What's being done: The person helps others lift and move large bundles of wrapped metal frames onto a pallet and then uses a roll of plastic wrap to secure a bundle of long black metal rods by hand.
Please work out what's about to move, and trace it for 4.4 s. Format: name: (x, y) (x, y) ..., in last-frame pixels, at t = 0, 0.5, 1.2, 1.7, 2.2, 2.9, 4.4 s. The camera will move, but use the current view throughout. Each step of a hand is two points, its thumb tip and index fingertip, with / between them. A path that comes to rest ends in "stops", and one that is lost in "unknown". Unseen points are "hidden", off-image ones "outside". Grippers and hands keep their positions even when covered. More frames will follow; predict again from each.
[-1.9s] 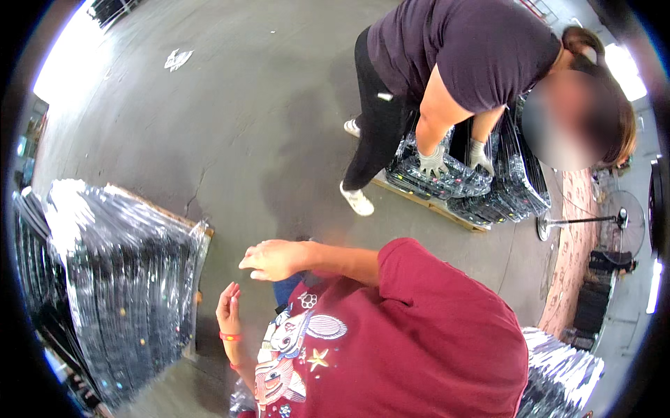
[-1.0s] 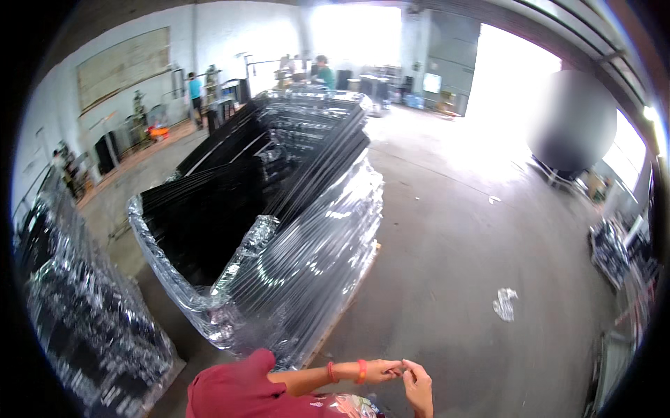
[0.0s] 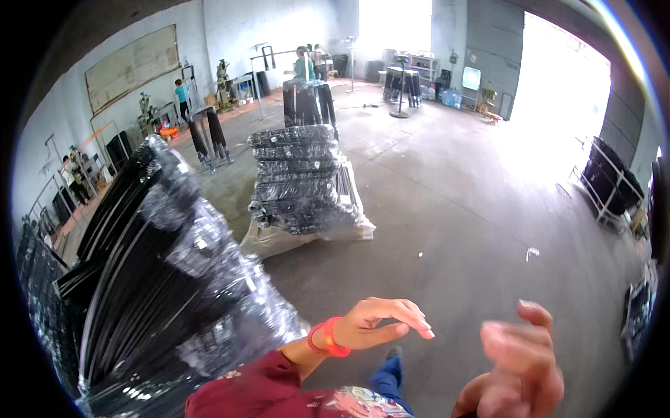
left hand: (406, 327)/(424, 325) (357, 173)/(354, 170) (382, 107)/(384, 106) (332, 100)/(333, 99) (299, 89)/(299, 90) (255, 82)/(255, 81) (207, 109)/(206, 110)
right hand: (502, 365)/(515, 333) (391, 152)/(386, 147) (412, 125)/(411, 123) (361, 98)/(361, 97) (320, 88)/(320, 87) (279, 87)/(278, 86) (215, 90)/(213, 90)

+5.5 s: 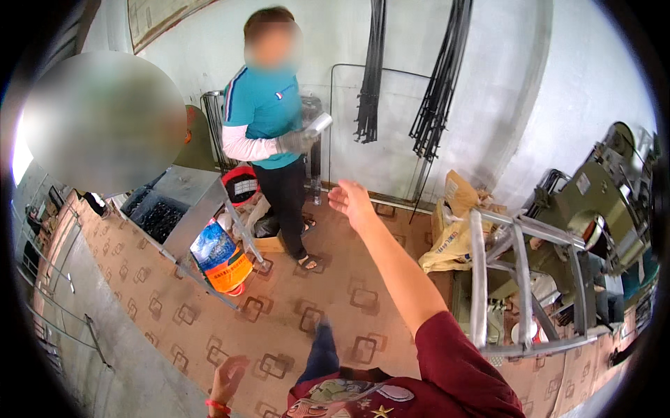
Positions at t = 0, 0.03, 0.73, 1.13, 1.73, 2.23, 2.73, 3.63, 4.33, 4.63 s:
roll of clear plastic wrap: (318, 124) (318, 124) (386, 91) (414, 109) (385, 88) (380, 90) (379, 90) (378, 90) (377, 84) (372, 84)
bundle of black metal rods: (372, 75) (372, 75) (372, 75) (372, 75) (372, 75) (372, 75) (399, 100) (384, 76) (369, 72) (408, 109)
left hand: (247, 368)/(249, 356) (248, 362)/(250, 351) (375, 123)/(373, 121) (374, 125)/(371, 129) (370, 97)/(376, 102) (362, 98)/(366, 100) (372, 94)/(375, 99) (357, 110)/(364, 102) stops
right hand: (341, 181)/(340, 182) (340, 173)/(340, 176) (379, 129)/(379, 124) (406, 129)/(397, 131) (381, 92)/(391, 94) (386, 99)/(386, 99) (391, 98)/(396, 102) (387, 111)/(376, 111) (379, 103)/(372, 103) (379, 108)/(372, 109)

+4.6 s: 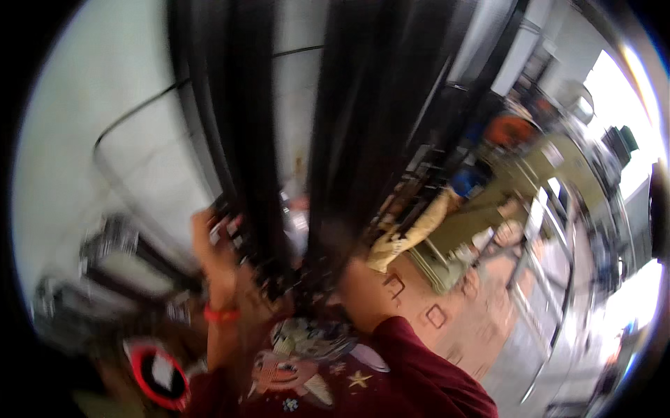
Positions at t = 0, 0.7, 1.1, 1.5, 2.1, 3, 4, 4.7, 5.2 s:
roll of clear plastic wrap: (295, 219) (313, 245) (315, 250) (311, 255) (333, 224) (346, 251) hidden (278, 326) (292, 333)
bundle of black metal rods: (304, 136) (318, 144) (303, 173) (328, 144) (314, 163) (304, 156) (313, 136) (328, 159) (315, 164)
left hand: (220, 225)/(217, 211) (244, 252)/(222, 241) (221, 244)/(203, 236) (274, 253)/(256, 247) (260, 278)/(227, 256) (256, 221)/(245, 205) (264, 243)/(252, 242) (262, 266)/(264, 248) (250, 233)/(232, 224)
right hand: (286, 208)/(264, 218) (290, 194)/(269, 212) (310, 195)/(276, 214) (300, 206)/(272, 224) (340, 192)/(306, 180) (337, 198)/(298, 185) (389, 198)/(383, 164) (272, 346)/(266, 307) (283, 357)/(275, 313)

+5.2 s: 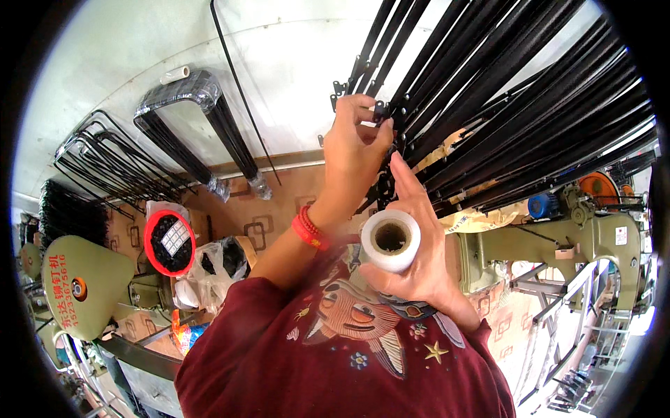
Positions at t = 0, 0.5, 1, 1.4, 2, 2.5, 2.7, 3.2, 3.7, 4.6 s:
roll of clear plastic wrap: (390, 241) (425, 254) (472, 262) (412, 241) (428, 246) (480, 255) (452, 240) (441, 237) (462, 250) (524, 212)
bundle of black metal rods: (497, 94) (480, 103) (476, 104) (483, 106) (476, 119) (472, 144) (451, 140) (427, 88) (442, 120) (463, 35)
bundle of black metal rods: hidden hidden hidden hidden hidden hidden (540, 181) (540, 181) (540, 181) (533, 121)
left hand: (386, 123)/(371, 105) (331, 146)/(335, 129) (377, 141)/(370, 116) (390, 173)/(385, 159) (399, 190)/(383, 165) (393, 207)/(383, 180) (420, 216)/(412, 176) (414, 211)/(415, 178) (425, 249)/(419, 229) (498, 170)/(491, 165)
right hand: (363, 264)/(384, 211) (395, 279)/(410, 214) (463, 286)/(466, 223) (390, 251)/(410, 200) (417, 261)/(418, 207) (486, 271)/(474, 208) (458, 257)/(440, 181) (439, 255)/(422, 206) (469, 261)/(445, 220) (531, 208)/(532, 184)

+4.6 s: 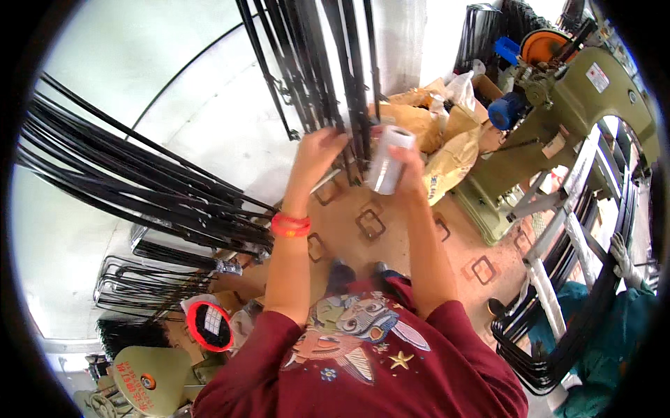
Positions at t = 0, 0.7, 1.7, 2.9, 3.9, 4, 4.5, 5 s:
roll of clear plastic wrap: (390, 160) (305, 145) (317, 151) (322, 160) (332, 161) (318, 160) (320, 157) (387, 162)
bundle of black metal rods: (319, 73) (341, 49) (357, 51) (336, 60) (333, 61) (331, 61) (336, 58) (329, 68)
left hand: (343, 140)/(340, 140) (293, 85)/(296, 87) (303, 106)/(302, 92) (302, 78)/(294, 76) (323, 97)/(314, 92) (325, 97)/(315, 90) (320, 82)/(316, 89) (278, 82)/(277, 75)
right hand: (389, 152)/(384, 123) (293, 137)/(299, 109) (297, 138)/(323, 110) (303, 147)/(327, 120) (313, 159)/(322, 121) (299, 160)/(317, 108) (305, 152)/(311, 112) (379, 163)/(382, 117)

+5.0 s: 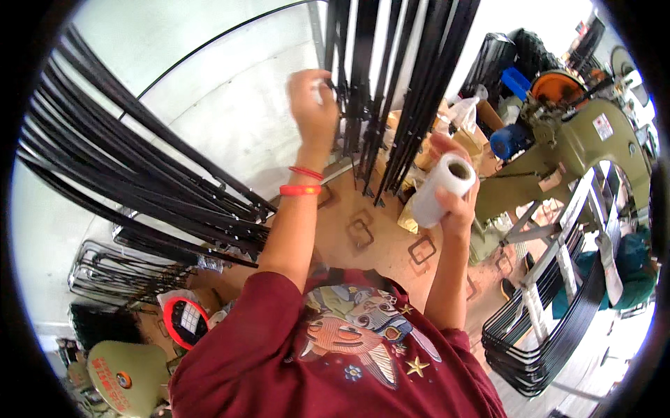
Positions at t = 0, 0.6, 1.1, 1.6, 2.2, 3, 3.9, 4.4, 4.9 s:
roll of clear plastic wrap: (442, 190) (364, 157) (392, 135) (411, 162) (368, 252) (403, 238) (400, 185) (211, 103) (194, 99)
bundle of black metal rods: (393, 84) (407, 57) (405, 41) (396, 57) (411, 103) (411, 103) (411, 103) (411, 103) hidden
left hand: (327, 83)/(327, 74) (358, 90)/(331, 80) (366, 60)/(379, 54) (320, 85)/(336, 78) (356, 256)/(344, 244) (354, 232)/(357, 234) (198, 275)/(213, 281) (166, 133)/(190, 120) (202, 118)/(202, 114)
right hand: (442, 192)/(437, 145) (365, 149)/(365, 114) (376, 139)/(395, 120) (412, 164)/(418, 123) (377, 270)/(352, 224) (430, 207)/(386, 196) (412, 153)/(388, 142) (191, 102)/(206, 80) (196, 105)/(193, 82)

